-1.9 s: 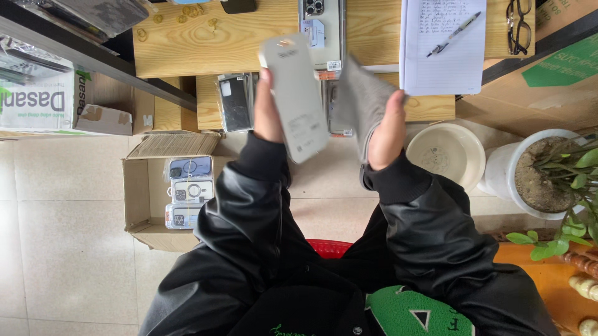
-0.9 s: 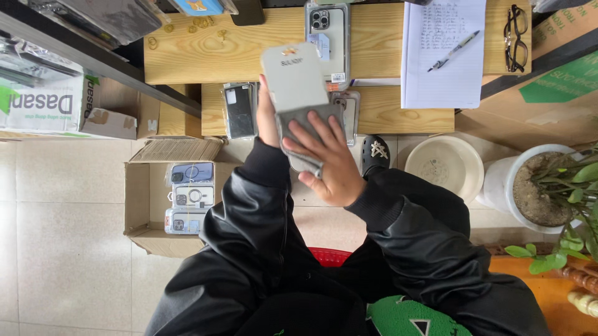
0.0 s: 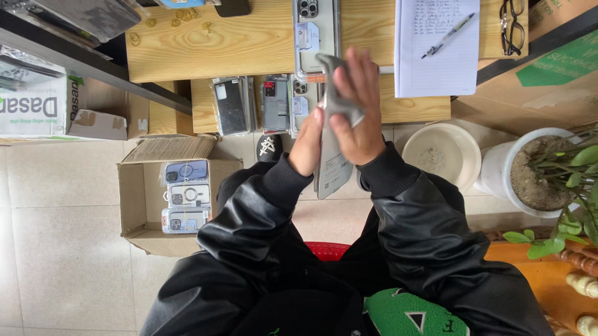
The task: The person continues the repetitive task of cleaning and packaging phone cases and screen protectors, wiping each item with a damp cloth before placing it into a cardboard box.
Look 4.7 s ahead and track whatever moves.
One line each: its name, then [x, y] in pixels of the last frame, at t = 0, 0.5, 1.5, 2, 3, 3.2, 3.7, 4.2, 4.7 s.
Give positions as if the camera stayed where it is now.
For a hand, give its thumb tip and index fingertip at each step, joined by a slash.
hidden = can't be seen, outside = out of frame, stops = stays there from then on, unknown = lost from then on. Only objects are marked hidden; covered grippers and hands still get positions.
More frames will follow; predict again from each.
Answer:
white-backed SULADA ring case package: [335, 140] [305, 113] [331, 138] [322, 141] [281, 103] [269, 100] [289, 104] [333, 140] [339, 137]
gray cleaning cloth: [340, 90] [315, 106] [344, 96] [338, 105] [302, 154] [310, 151] [363, 113] [341, 114] [373, 87]
left hand: [321, 111]/[343, 90] [270, 80]/[309, 70] [321, 103]/[350, 96] [315, 110]/[331, 95] [241, 78]/[258, 67] [230, 75]/[263, 66] [250, 82]/[283, 61] [316, 115]/[332, 94] [317, 125]/[342, 96]
right hand: [338, 123]/[342, 78] [309, 143]/[304, 100] [343, 131]/[337, 79] [318, 154]/[311, 110] [305, 199]/[282, 177] [322, 184]/[299, 167] [387, 123]/[363, 92] [332, 129]/[333, 87] [369, 89]/[365, 63]

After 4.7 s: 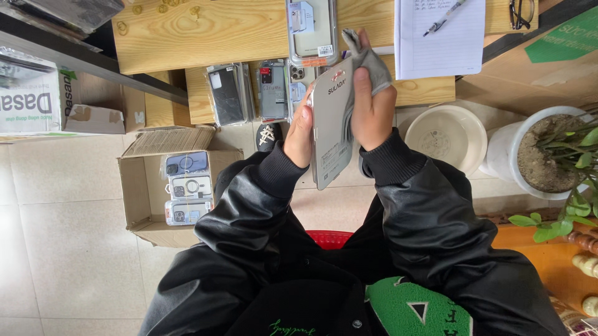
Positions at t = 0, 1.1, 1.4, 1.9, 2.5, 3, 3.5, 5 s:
white-backed SULADA ring case package: [333, 123] [279, 84] [259, 83] [234, 77] [282, 56] [315, 41] [316, 19] [316, 19]
gray cleaning cloth: [368, 69] [288, 118] [284, 130] [322, 135] [324, 130] [335, 92] [324, 80] [327, 91]
left hand: [308, 112]/[336, 79] [234, 67]/[282, 49] [212, 62]/[233, 38] [184, 71]/[215, 49] [267, 54]/[234, 37] [316, 72]/[294, 49] [322, 70]/[305, 53] [306, 72]/[309, 72]
right hand: [364, 71]/[359, 43] [287, 172]/[264, 141] [284, 179]/[262, 152] [337, 131]/[315, 133] [337, 98]/[332, 134] [359, 68]/[349, 65] [341, 49]/[330, 42] [363, 102]/[353, 96]

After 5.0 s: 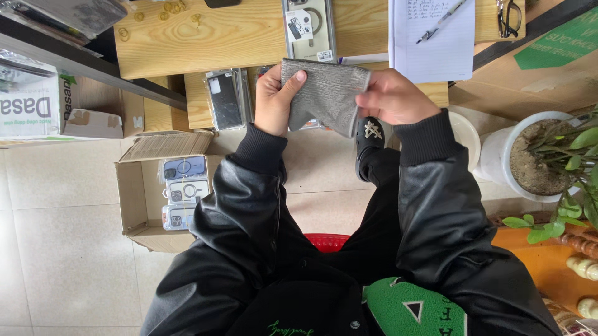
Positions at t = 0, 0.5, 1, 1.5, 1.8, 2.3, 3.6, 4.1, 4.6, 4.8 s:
gray cleaning cloth: [324, 95] [326, 98] [348, 83] [399, 62] [399, 63] [403, 61] [380, 49] [377, 50] [382, 54] [387, 60]
clear case package with blue label: [336, 95] [336, 95] [336, 95] [336, 95] [336, 95] [347, 94] [347, 112] [346, 117] stops
left hand: [304, 77]/[307, 78] [305, 73]/[307, 68] [295, 64]/[297, 69] [337, 127]/[333, 137] [329, 120]/[332, 128] [351, 125]/[337, 122] [344, 109]/[336, 69] [336, 118]/[332, 71] [335, 122]/[339, 80] [332, 121]/[340, 83]
right hand: [358, 106]/[349, 100] [352, 103]/[326, 92] [374, 66]/[343, 74] [423, 41]/[410, 40] [439, 41]/[420, 33] [438, 39]/[421, 36] [380, 66]/[375, 47] [384, 75]/[386, 51] [385, 73]/[385, 51] [380, 69]/[378, 49]

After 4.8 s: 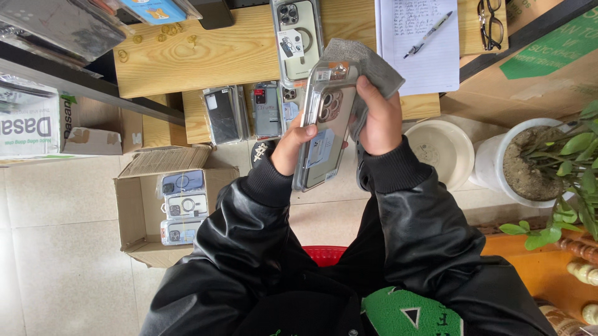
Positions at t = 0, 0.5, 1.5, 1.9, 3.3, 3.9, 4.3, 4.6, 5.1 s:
gray cleaning cloth: [369, 71] [373, 79] [334, 87] [306, 118] [304, 117] [294, 159] [351, 95] [324, 104] [294, 140]
clear case package with blue label: [325, 126] [327, 132] [322, 138] [305, 109] [306, 114] [257, 98] [297, 111] [317, 131] [283, 101]
left hand: [318, 131]/[326, 94] [318, 131]/[345, 111] [322, 121]/[326, 86] [281, 99]/[300, 75] [287, 103]/[293, 72] [219, 83]/[263, 67] [283, 102]/[301, 76] [309, 118]/[319, 83] [255, 92]/[277, 68]
right hand: [362, 79]/[360, 61] [352, 85]/[358, 74] [338, 128]/[332, 74] [295, 167]/[290, 125] [296, 162]/[293, 113] [304, 185]/[275, 162] [371, 105]/[347, 71] [324, 138]/[316, 91] [286, 180]/[273, 142]

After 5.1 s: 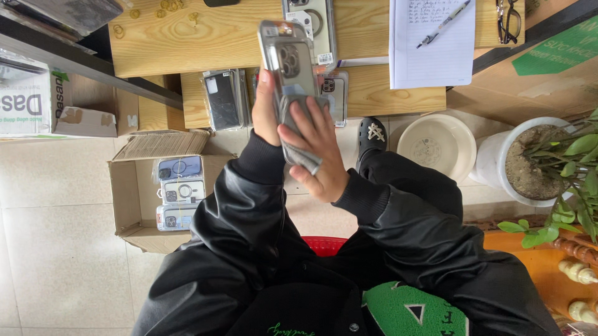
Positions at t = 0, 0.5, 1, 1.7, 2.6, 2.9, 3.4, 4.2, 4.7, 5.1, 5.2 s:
gray cleaning cloth: [303, 131] [293, 147] [326, 109] [368, 85] [307, 128] [303, 151] [351, 91] [294, 139] [309, 124] [336, 115] [303, 129]
clear case package with blue label: [292, 89] [262, 88] [320, 106] [325, 110] [284, 91] [260, 82] [321, 106] [255, 78] [258, 86] [262, 86] [269, 91]
left hand: [264, 77]/[287, 52] [226, 70]/[273, 54] [305, 94]/[313, 65] [327, 106]/[329, 64] [279, 71]/[273, 34] [239, 58]/[240, 33] [327, 97]/[313, 63] [240, 54]/[240, 31] [217, 63]/[270, 56] [220, 63]/[266, 61] [231, 64]/[271, 67]
right hand: [293, 172]/[281, 132] [290, 189]/[269, 149] [323, 135]/[311, 89] [389, 107]/[340, 53] [312, 157]/[292, 138] [313, 160]/[289, 163] [363, 100]/[342, 64] [294, 160]/[276, 136] [321, 144]/[295, 140] [360, 129]/[309, 111] [330, 165]/[285, 146]

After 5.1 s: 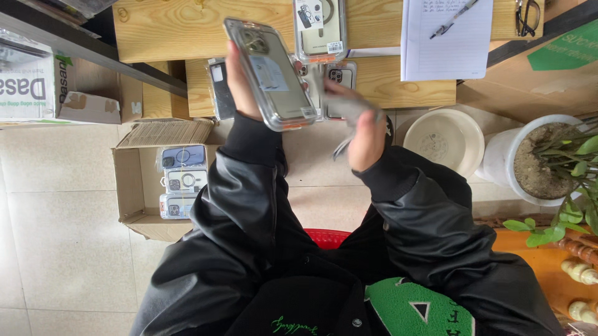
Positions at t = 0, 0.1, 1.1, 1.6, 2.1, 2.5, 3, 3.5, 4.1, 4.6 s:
gray cleaning cloth: [348, 107] [313, 120] [322, 121] [356, 104] [325, 105] [374, 72] [330, 119] [339, 119] [382, 89] [407, 71]
clear case package with blue label: [271, 75] [279, 80] [275, 83] [262, 76] [316, 93] [345, 123] [244, 64] [261, 66] [332, 98] [350, 114]
left hand: [229, 50]/[276, 49] [241, 50]/[281, 56] [234, 61]/[291, 51] [216, 56]/[276, 48] [296, 67]/[326, 69] [346, 108]/[366, 85] [208, 69]/[253, 39] [230, 84]/[252, 32] [307, 91]/[338, 69] [334, 101]/[369, 97]
right hand: [373, 122]/[319, 102] [340, 158]/[294, 138] [342, 143]/[307, 139] [382, 105]/[366, 103] [312, 150]/[310, 94] [374, 91]/[376, 42] [370, 98]/[359, 95] [377, 94]/[342, 90] [422, 74]/[406, 55] [456, 58]/[400, 37]

